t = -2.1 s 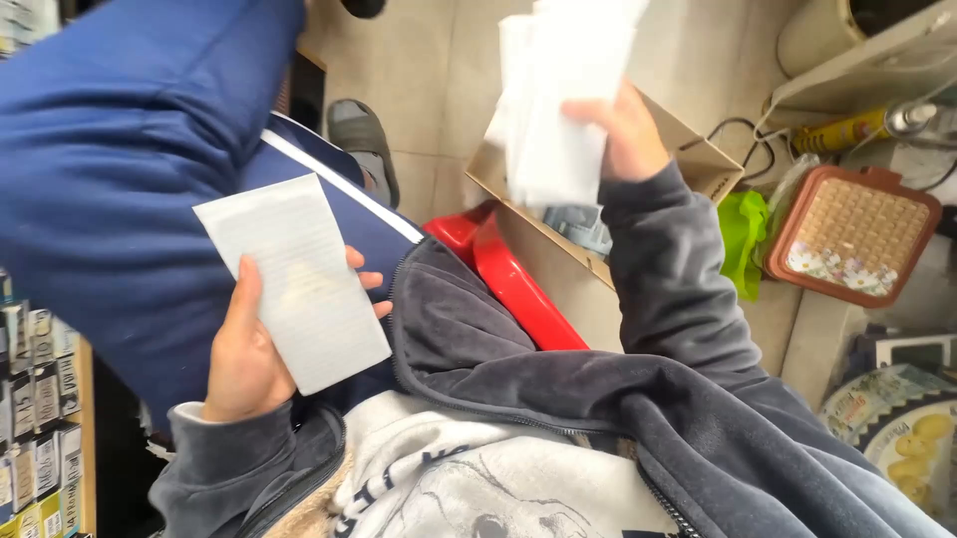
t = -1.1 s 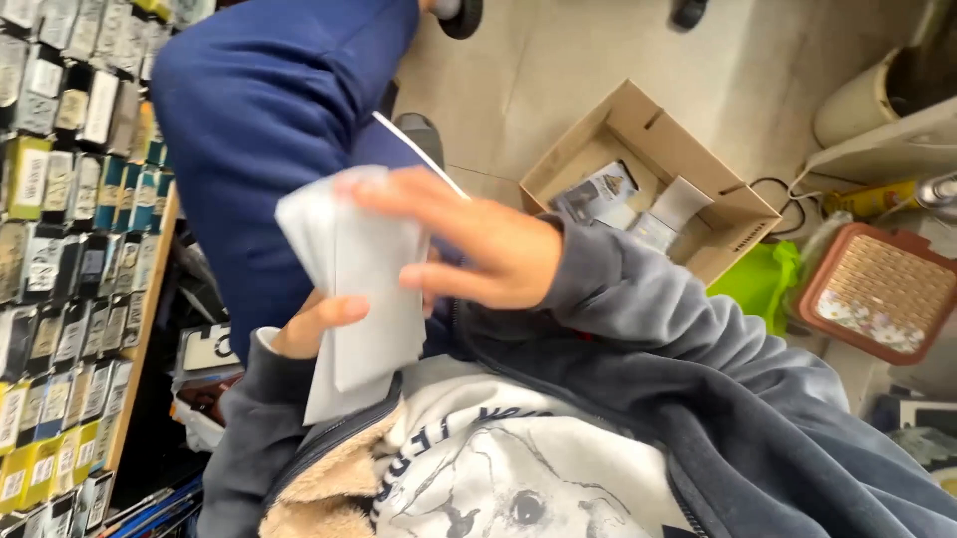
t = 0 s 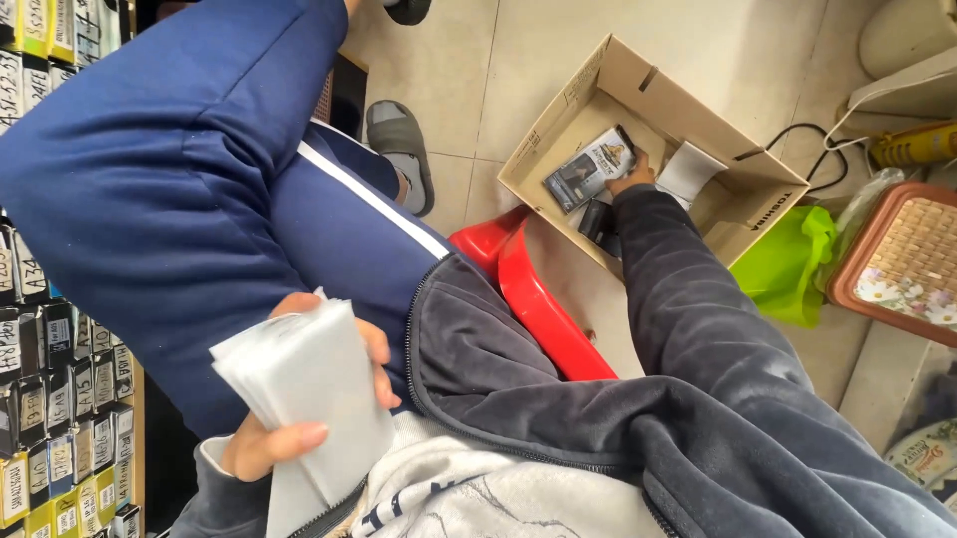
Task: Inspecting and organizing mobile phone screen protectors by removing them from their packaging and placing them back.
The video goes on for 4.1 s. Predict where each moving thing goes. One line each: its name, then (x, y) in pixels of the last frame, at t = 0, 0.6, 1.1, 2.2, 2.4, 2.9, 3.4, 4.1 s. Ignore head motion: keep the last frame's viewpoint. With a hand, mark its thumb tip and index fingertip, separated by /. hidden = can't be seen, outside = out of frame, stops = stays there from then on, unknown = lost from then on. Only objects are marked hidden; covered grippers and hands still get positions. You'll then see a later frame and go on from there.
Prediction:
thick stack of white sleeves: (311, 396) (309, 394) (281, 471) outside outside outside hidden hidden
silver-blue screen protector box: (595, 223) (597, 224) (455, 195) outside outside outside outside outside
left hand: (317, 430)/(319, 309) (317, 420)/(326, 299) (288, 501)/(315, 353) outside outside outside outside outside
right hand: (607, 181)/(634, 147) (595, 224)/(607, 200) (635, 65)/(652, 67) (225, 296)/(208, 220) (218, 313)/(194, 239) (207, 351)/(189, 278) (229, 305)/(231, 240) (164, 377)/(160, 262)

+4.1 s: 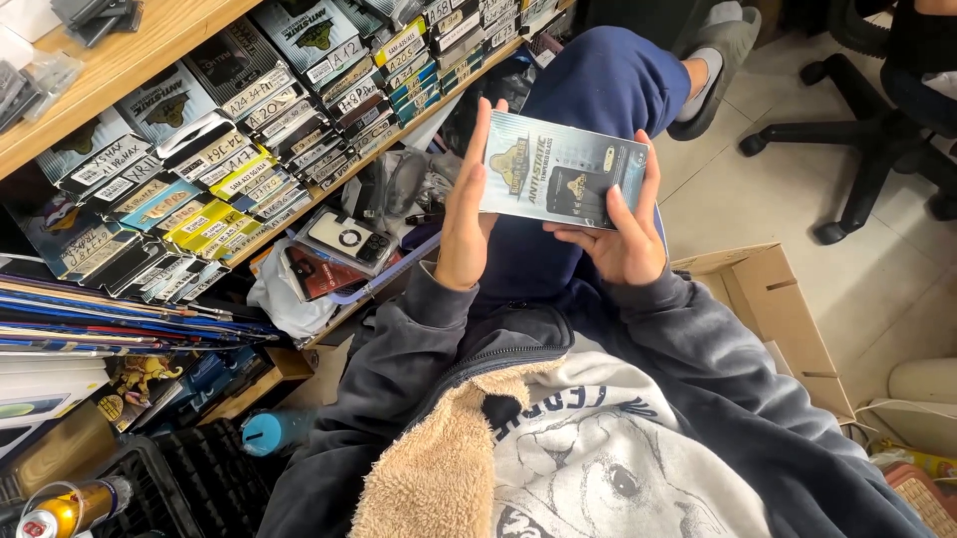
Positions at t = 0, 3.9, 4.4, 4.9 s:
left hand: (480, 164)/(481, 100) (254, 202)/(194, 177) (544, 269)/(555, 230) (536, 259)/(533, 220)

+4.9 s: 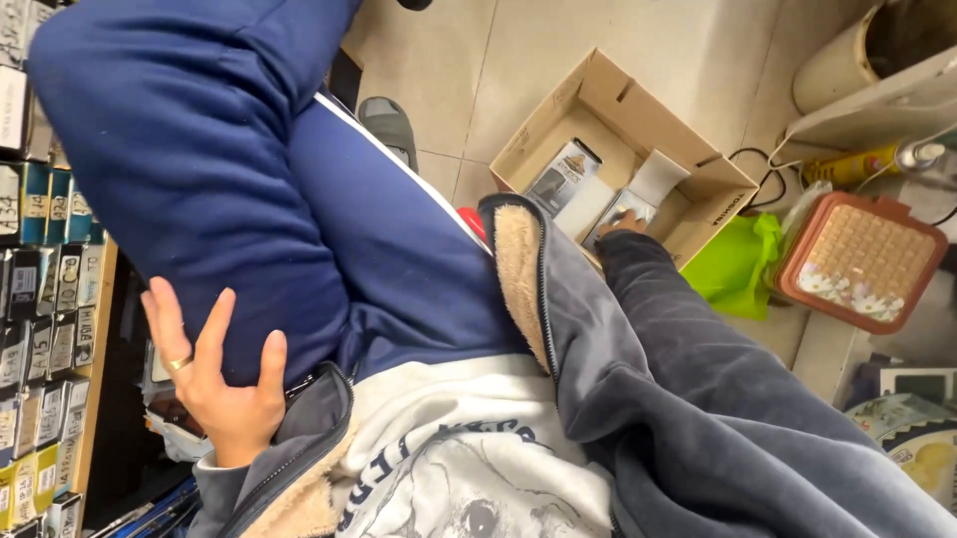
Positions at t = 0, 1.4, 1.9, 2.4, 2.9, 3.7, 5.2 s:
silver-blue screen protector box: (562, 176) (567, 178) (576, 185) (577, 187) (572, 194) (583, 150) (271, 273)
left hand: (273, 333)/(232, 296) (272, 330)/(232, 295) (276, 329)/(233, 295) (275, 331)/(234, 296) (276, 331)/(233, 297) (275, 333)/(234, 298) (203, 387)/(131, 375)
right hand: (606, 228)/(622, 220) (558, 223)/(539, 197) (564, 224)/(544, 198) (573, 232)/(544, 199) (581, 195)/(590, 167) (586, 166)/(582, 163) (341, 205)/(303, 202)

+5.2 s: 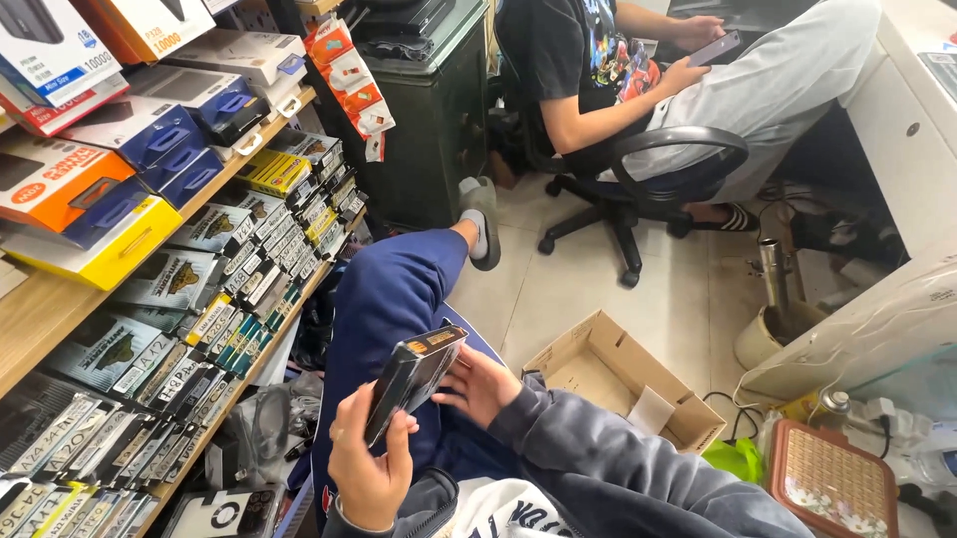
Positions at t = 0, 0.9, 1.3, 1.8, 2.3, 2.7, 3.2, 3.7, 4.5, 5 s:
silver-blue screen protector box: (411, 381) (311, 345) (402, 389) (448, 424) (448, 424) (513, 319) hidden hidden hidden hidden
thin stack of white sleeves: hidden (499, 288) (478, 325) (428, 376) (410, 389) (341, 407) (416, 437) (395, 421) (374, 405) (382, 385)
left hand: (396, 414)/(372, 391) (249, 393)/(222, 389) (346, 376)/(340, 352) (425, 408)/(401, 352) (422, 411)/(387, 355) (384, 409)/(302, 369) (430, 440)/(418, 405) (392, 409)/(422, 383) (376, 401)/(382, 388) (362, 399)/(332, 375)
right hand: (460, 348)/(434, 347) (532, 293)/(527, 285) (518, 300)/(513, 285) (458, 349)/(445, 330) (452, 359)/(436, 340) (539, 307)/(535, 300) (599, 381)/(608, 383) (542, 343)/(546, 338) (396, 369)/(401, 366) (427, 328)/(431, 289)

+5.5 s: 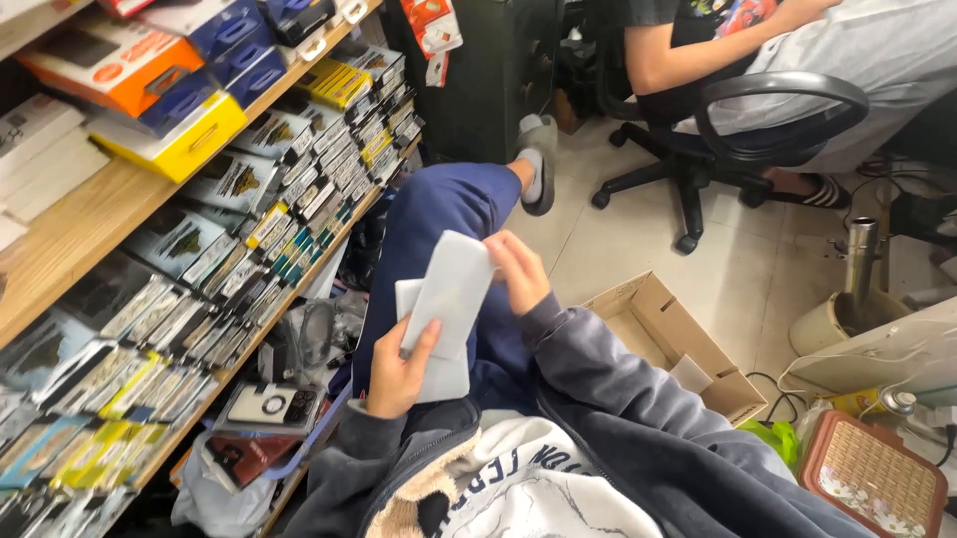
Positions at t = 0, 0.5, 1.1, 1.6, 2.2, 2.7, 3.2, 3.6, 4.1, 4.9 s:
thin stack of white sleeves: (443, 314) (442, 321) (422, 310) (430, 331) (424, 335) stops
black screen protector with gold logo: hidden (487, 240) (519, 221) (457, 271) (444, 268) (441, 266) (431, 259) (425, 255) (434, 262) (447, 266)
left hand: (443, 322)/(446, 327) (441, 320)/(429, 353) (410, 309)/(423, 337) (426, 317)/(429, 346) (417, 313)/(423, 343) (415, 313)/(420, 344) (404, 306)/(412, 336) (396, 308)/(409, 333) (409, 310)/(420, 336) (416, 310)/(423, 343)
right hand: (495, 244)/(480, 246) (499, 233)/(498, 235) (557, 199)/(532, 232) (489, 245)/(488, 209) (473, 260)/(456, 217) (456, 272)/(433, 232) (447, 292)/(418, 269) (450, 291)/(423, 262) (477, 257)/(468, 215) (433, 335)/(405, 302)

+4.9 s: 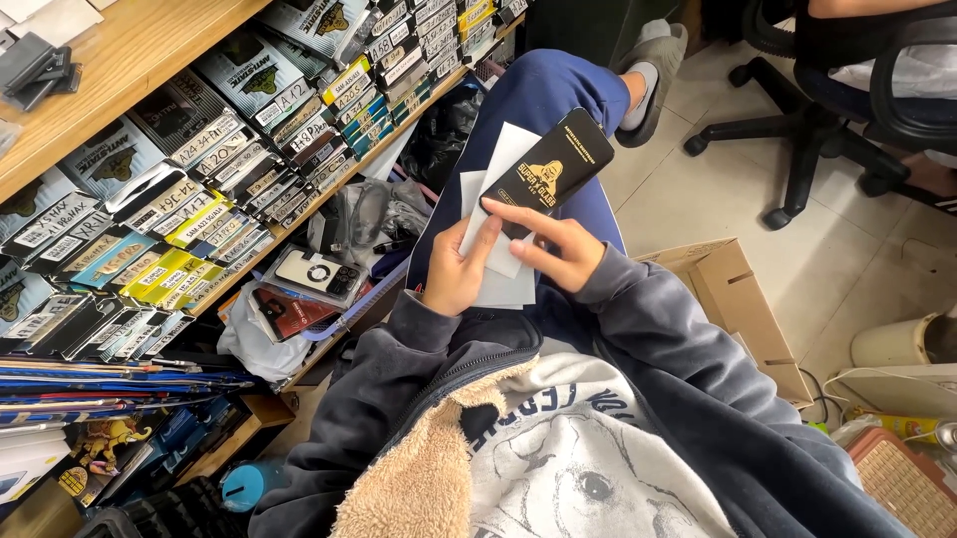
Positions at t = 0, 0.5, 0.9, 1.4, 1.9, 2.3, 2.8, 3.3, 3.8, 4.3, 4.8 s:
black screen protector with gold logo: (547, 173) (549, 175) (539, 169) (527, 160) (527, 160) (544, 174) (549, 178) (545, 179) (548, 177) (543, 172) (530, 163)
left hand: (500, 216)/(497, 252) (500, 218)/(497, 255) (491, 213)/(489, 249) (479, 211)/(484, 243) (480, 209)/(484, 239) (493, 218)/(493, 251) (497, 219)/(490, 258) (493, 221)/(490, 256) (496, 217)/(493, 252) (493, 216)/(489, 251) (481, 211)/(486, 242)
right hand: (513, 247)/(491, 204) (515, 231)/(490, 199) (529, 220)/(504, 188) (525, 223)/(496, 192) (561, 191)/(539, 150) (518, 245)/(496, 208) (520, 233)/(493, 203) (529, 219)/(507, 185) (530, 220)/(508, 180) (538, 210)/(523, 165) (547, 197)/(525, 154)

